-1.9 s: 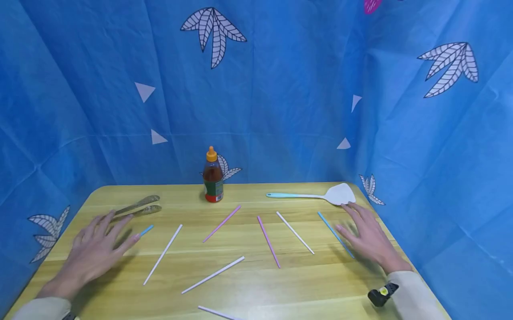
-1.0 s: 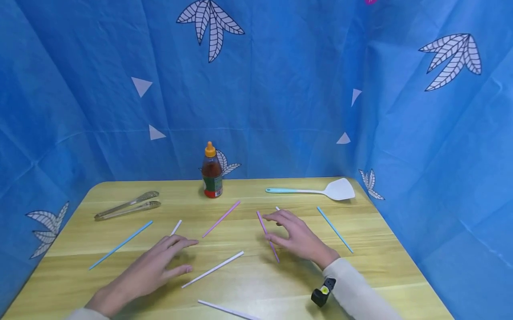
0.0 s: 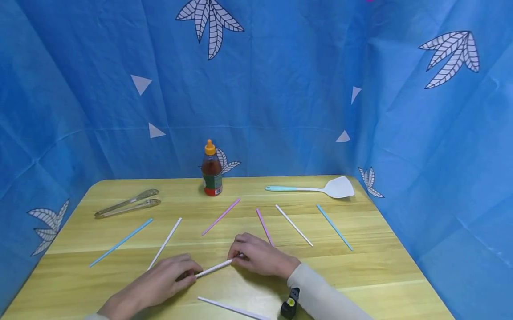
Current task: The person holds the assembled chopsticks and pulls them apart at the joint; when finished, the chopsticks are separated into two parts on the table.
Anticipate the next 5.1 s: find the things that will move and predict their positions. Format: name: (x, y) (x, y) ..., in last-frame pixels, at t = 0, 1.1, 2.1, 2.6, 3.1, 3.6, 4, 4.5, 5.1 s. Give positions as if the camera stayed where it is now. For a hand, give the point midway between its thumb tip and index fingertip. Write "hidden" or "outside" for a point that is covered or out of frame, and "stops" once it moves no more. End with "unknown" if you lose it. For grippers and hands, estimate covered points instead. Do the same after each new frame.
white chopstick tip half: (198, 275) (237, 250) (200, 241) (197, 237) (202, 245) (202, 246) (201, 246) (206, 245) (206, 245)
white chopstick handle half: (229, 261) (264, 249) (308, 233) (272, 232) (245, 241) stops
left hand: (204, 273) (243, 250) (206, 242) (204, 237) (208, 246) (206, 245) (206, 246) (223, 273) (227, 303)
right hand: (234, 259) (258, 250) (299, 235) (267, 231) (242, 240) stops

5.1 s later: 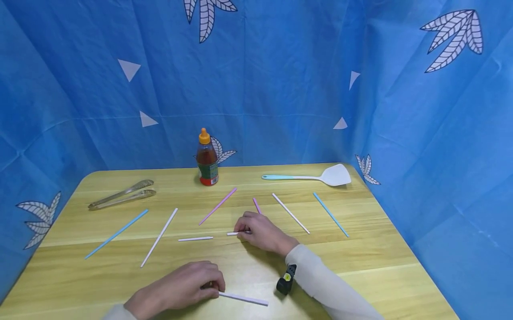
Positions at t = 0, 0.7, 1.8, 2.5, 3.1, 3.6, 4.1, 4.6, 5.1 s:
white chopstick tip half: (216, 292) (210, 255) (209, 245) (181, 238) (193, 245) stops
white chopstick handle half: (251, 300) (242, 253) (263, 237) (274, 224) (241, 241) stops
white chopstick tip half: (151, 252) (151, 252) (151, 252) hidden hidden hidden hidden (152, 247) (152, 241)
left hand: (224, 292) (217, 253) (212, 244) (188, 239) (200, 244) (204, 246) (201, 242) (168, 235) (163, 234)
right hand: (239, 232) (239, 250) (270, 235) (270, 224) (241, 240) stops

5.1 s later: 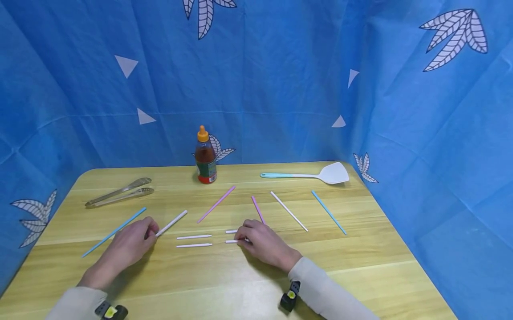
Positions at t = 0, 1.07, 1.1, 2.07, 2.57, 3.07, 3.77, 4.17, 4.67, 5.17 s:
white chopstick tip half: (151, 239) (205, 248) (205, 248) (174, 243) (159, 240) (184, 249) (193, 253) stops
white chopstick handle half: (174, 221) (234, 245) (234, 245) (257, 234) (270, 227) (248, 243) (238, 247) stops
left hand: (162, 232) (213, 245) (213, 245) unknown
right hand: (239, 241) (229, 246) (229, 246) unknown

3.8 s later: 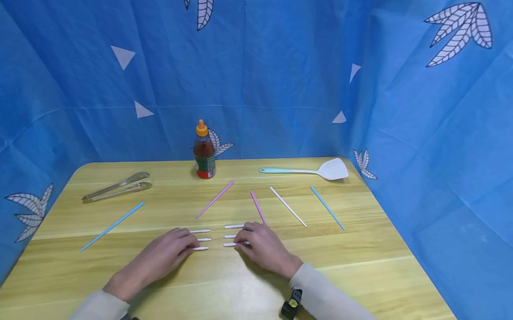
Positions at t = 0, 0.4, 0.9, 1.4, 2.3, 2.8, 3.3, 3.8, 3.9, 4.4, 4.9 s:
white chopstick tip half: (297, 217) (297, 217) (297, 217) hidden hidden (272, 225) (230, 244) (219, 245) (216, 246) (210, 245) (208, 245)
white chopstick handle half: (279, 196) (279, 196) (279, 196) (278, 197) (281, 193) (270, 191) (249, 213) (251, 235) (248, 243) (240, 243) (240, 241)
left hand: (200, 248) (202, 247) (202, 247) (202, 247) (202, 247) (202, 247) (219, 244) stops
right hand: (237, 244) (237, 245) (239, 242) (277, 201) (285, 197) (269, 198) (243, 222) (239, 236) (238, 240) (233, 244) (234, 244)

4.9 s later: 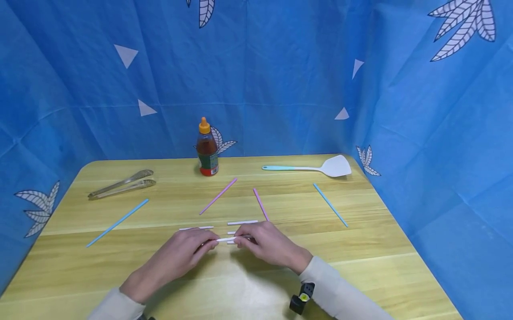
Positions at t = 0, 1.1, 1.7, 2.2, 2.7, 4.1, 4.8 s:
white chopstick tip half: (211, 241) (166, 244) (188, 253) (194, 255) stops
white chopstick handle half: (242, 237) (283, 228) (257, 247) (244, 252) stops
left hand: (221, 241) (174, 245) (194, 252) (200, 253) stops
right hand: (237, 240) (277, 229) (254, 247) (241, 251) (239, 250) (249, 194) (232, 189)

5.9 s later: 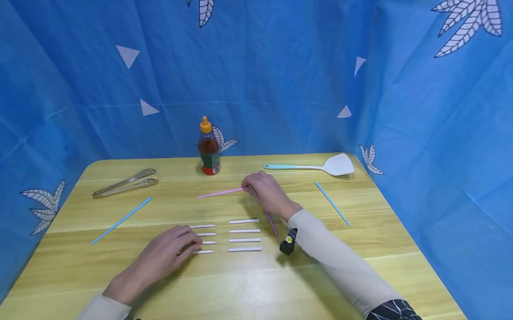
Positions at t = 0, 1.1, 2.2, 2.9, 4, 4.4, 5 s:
pink chopstick tip half: (212, 195) (216, 225) (176, 215) (178, 209) (202, 218) (203, 217) (206, 217)
pink chopstick handle half: (239, 189) (243, 221) (280, 204) (269, 197) (240, 213) stops
pink chopstick: (269, 220) (269, 220) (269, 220) (269, 220) (269, 220) (269, 220) (270, 205)
left hand: (204, 244) (222, 227) (190, 215) (188, 208) (212, 217) stops
right hand: (244, 189) (245, 221) (277, 205) (267, 196) (241, 212) (245, 208) (267, 201)

